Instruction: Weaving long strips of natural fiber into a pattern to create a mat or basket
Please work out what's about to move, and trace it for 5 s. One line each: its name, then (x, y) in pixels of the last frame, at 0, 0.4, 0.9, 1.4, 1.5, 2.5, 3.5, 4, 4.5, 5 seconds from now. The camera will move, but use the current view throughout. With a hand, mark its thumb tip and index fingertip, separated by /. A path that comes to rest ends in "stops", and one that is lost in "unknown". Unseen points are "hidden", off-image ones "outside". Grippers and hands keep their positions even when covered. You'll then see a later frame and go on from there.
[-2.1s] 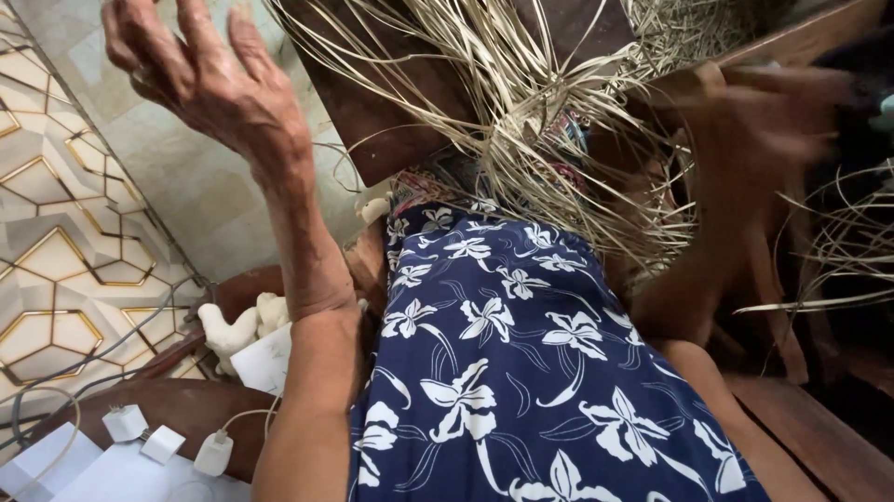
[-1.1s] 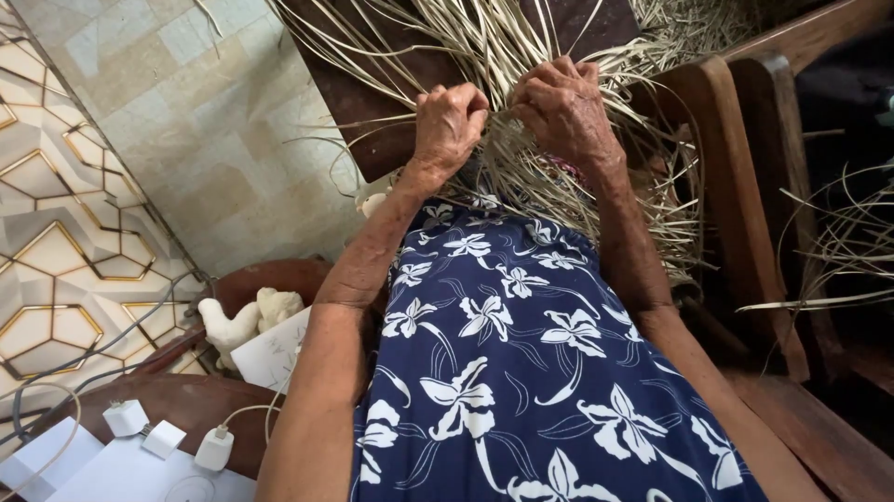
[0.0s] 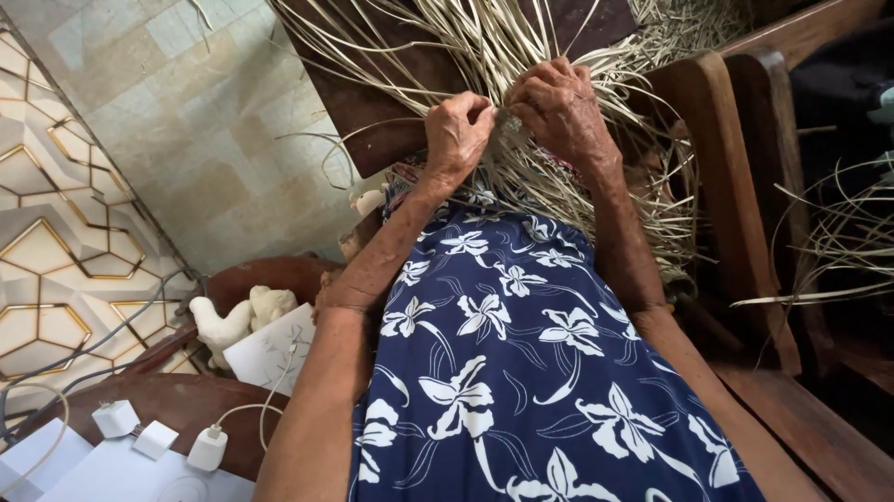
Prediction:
partly woven straw piece with long loose strips: (511, 125) (512, 127) (510, 126) (522, 115) (526, 111) (516, 119) (518, 122) (520, 122) (526, 103) (530, 105)
left hand: (494, 108)/(489, 108) (491, 113)/(491, 120) (499, 112)/(496, 118) (490, 109)/(491, 119) (492, 109)/(491, 118) (494, 112)/(499, 114) (501, 105)/(497, 120) (500, 111)/(499, 117) (491, 60)/(493, 66) outside
right hand: (513, 103)/(518, 105) (511, 101)/(519, 100) (503, 118)/(503, 105) (833, 20)/outside (690, 48)/(706, 19) (499, 116)/(504, 112) (514, 119)/(510, 109) (515, 118)/(518, 116) (559, 230)/(546, 221) (581, 235)/(594, 241)

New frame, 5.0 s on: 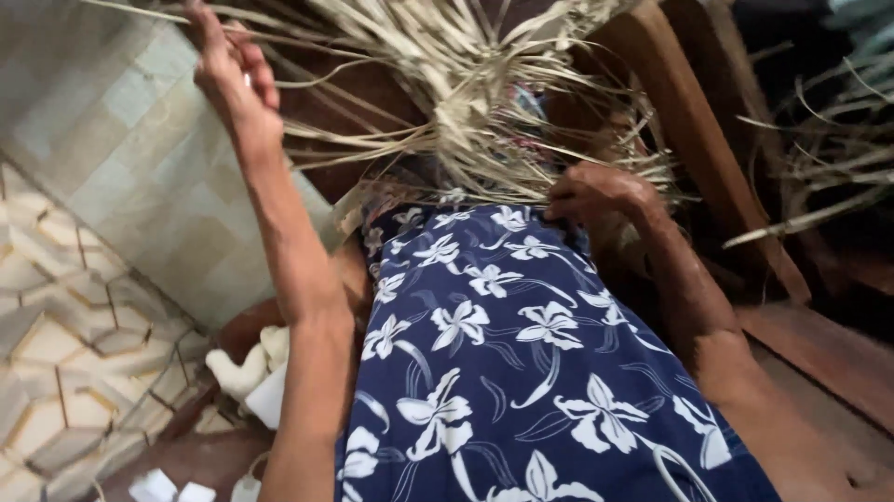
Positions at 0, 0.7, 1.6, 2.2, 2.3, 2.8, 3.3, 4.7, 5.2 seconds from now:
long pale fiber strip: hidden (830, 152) (805, 152) (752, 111) (726, 110) (674, 92) (649, 144) (430, 71) (445, 77)
left hand: (205, 15)/(248, 44) (432, 79)/(425, 114) (449, 117)/(448, 132) (519, 146)/(515, 133) (543, 160)/(542, 135) (535, 163)/(535, 170) (489, 157)/(482, 161) (242, 165)/(207, 145) outside
right hand: (547, 215)/(563, 218) (666, 172)/(657, 156) (760, 159)/(764, 169) (706, 124)/(695, 128) (671, 126)/(660, 133) (564, 153)/(563, 157) (515, 145)/(518, 138) (659, 14)/(648, 24) unknown

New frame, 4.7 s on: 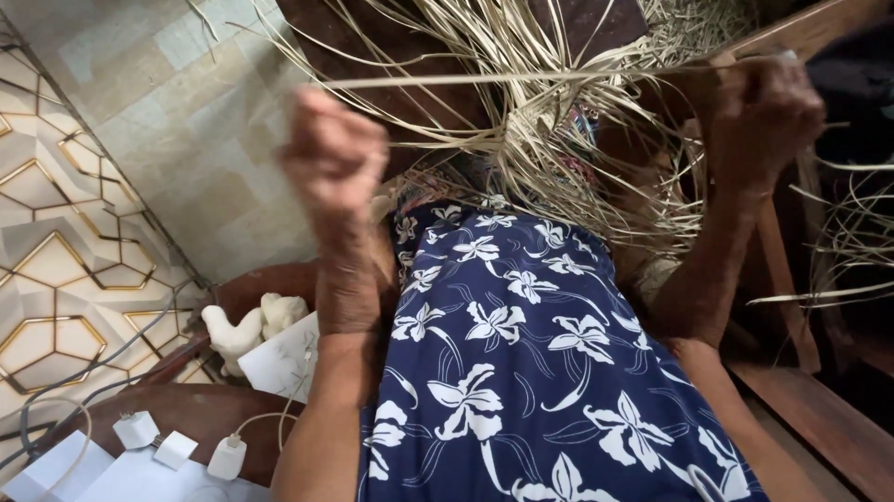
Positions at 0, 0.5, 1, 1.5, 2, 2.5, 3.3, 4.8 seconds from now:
partly woven straw piece with long loose strips: (538, 112) (538, 112) (538, 112) (538, 112) (538, 112) (529, 116) (519, 122) (530, 129)
long pale fiber strip: (538, 77) (552, 85) (568, 93) (547, 101) (553, 55) (532, 94) (519, 107) (545, 106)
left hand: (329, 126)/(306, 100) (20, 121)/(17, 141) (534, 112)/(545, 110) (500, 106)/(515, 107) (289, 31)/(295, 31) (530, 108)/(524, 83) (502, 117)/(509, 120) (510, 123)/(513, 127)

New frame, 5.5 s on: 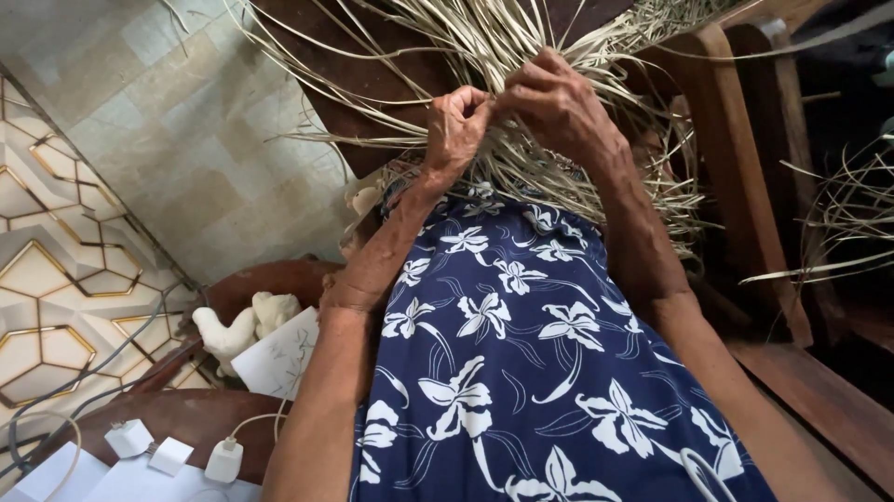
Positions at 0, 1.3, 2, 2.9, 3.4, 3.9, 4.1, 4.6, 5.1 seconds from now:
partly woven straw piece with long loose strips: (508, 112) (519, 93) (529, 100) (513, 110) (509, 111) (524, 111) (519, 112) (511, 113) (510, 113)
long pale fiber strip: (497, 98) (487, 293) hidden hidden hidden hidden hidden hidden hidden
left hand: (498, 99)/(497, 110) (488, 95)/(488, 107) (497, 99)/(493, 113) (505, 91)/(499, 112) (503, 92)/(503, 105) (505, 102)/(496, 118) (496, 109)/(483, 130) (502, 111)/(496, 117) (508, 98)/(502, 96)
right hand: (505, 109)/(499, 99) (621, 1)/(632, 2) (573, 162)/(582, 170) (516, 103)/(525, 85) (515, 98)/(528, 100) (513, 167)/(499, 149) (525, 200)/(497, 172) (511, 117)/(511, 98) (514, 120)/(521, 88)

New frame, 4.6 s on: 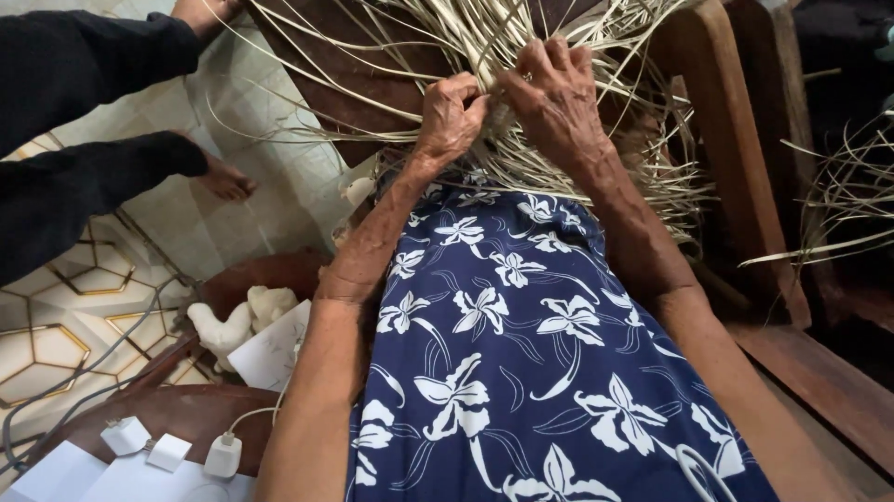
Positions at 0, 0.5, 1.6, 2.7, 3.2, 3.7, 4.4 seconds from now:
partly woven straw piece with long loose strips: (503, 98) (502, 98) (518, 97) (513, 97) (526, 92) (530, 88) (531, 61)
left hand: (494, 95)/(487, 102) (500, 81)/(493, 80) (502, 110)/(480, 91) (506, 96)/(484, 107) (497, 93)/(497, 105) (497, 102)/(485, 110) (503, 77)/(493, 99)
right hand: (503, 101)/(503, 81) (506, 104)/(513, 70) (514, 173)/(494, 151) (521, 102)/(527, 90) (505, 142)/(511, 138) (530, 130)/(531, 114) (486, 172)/(533, 92)

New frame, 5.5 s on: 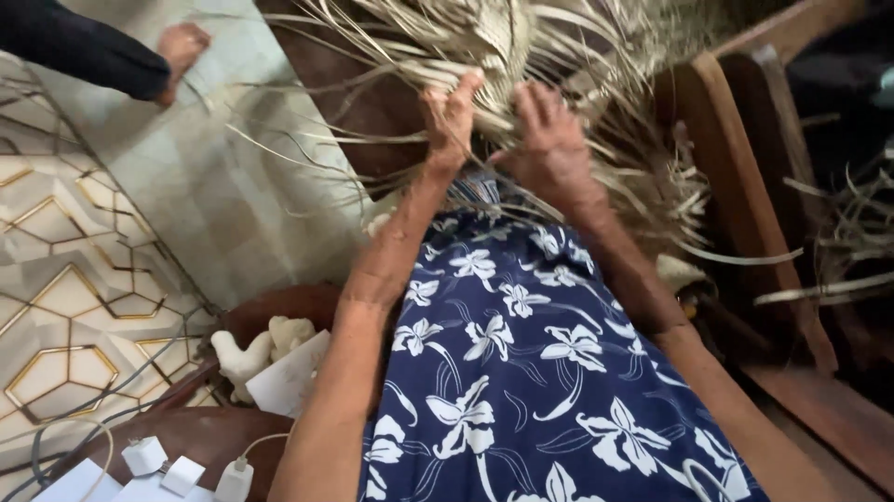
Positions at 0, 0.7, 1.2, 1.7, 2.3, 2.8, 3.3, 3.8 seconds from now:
partly woven straw piece with long loose strips: (500, 39) (495, 64) (508, 96) (509, 88) (511, 76) stops
short fiber strip offcut: (517, 212) (517, 212) (517, 212) (514, 218) (605, 203) (825, 273) hidden hidden
right hand: (495, 156)/(522, 86) (517, 121)/(499, 77) (528, 103)/(513, 74) unknown

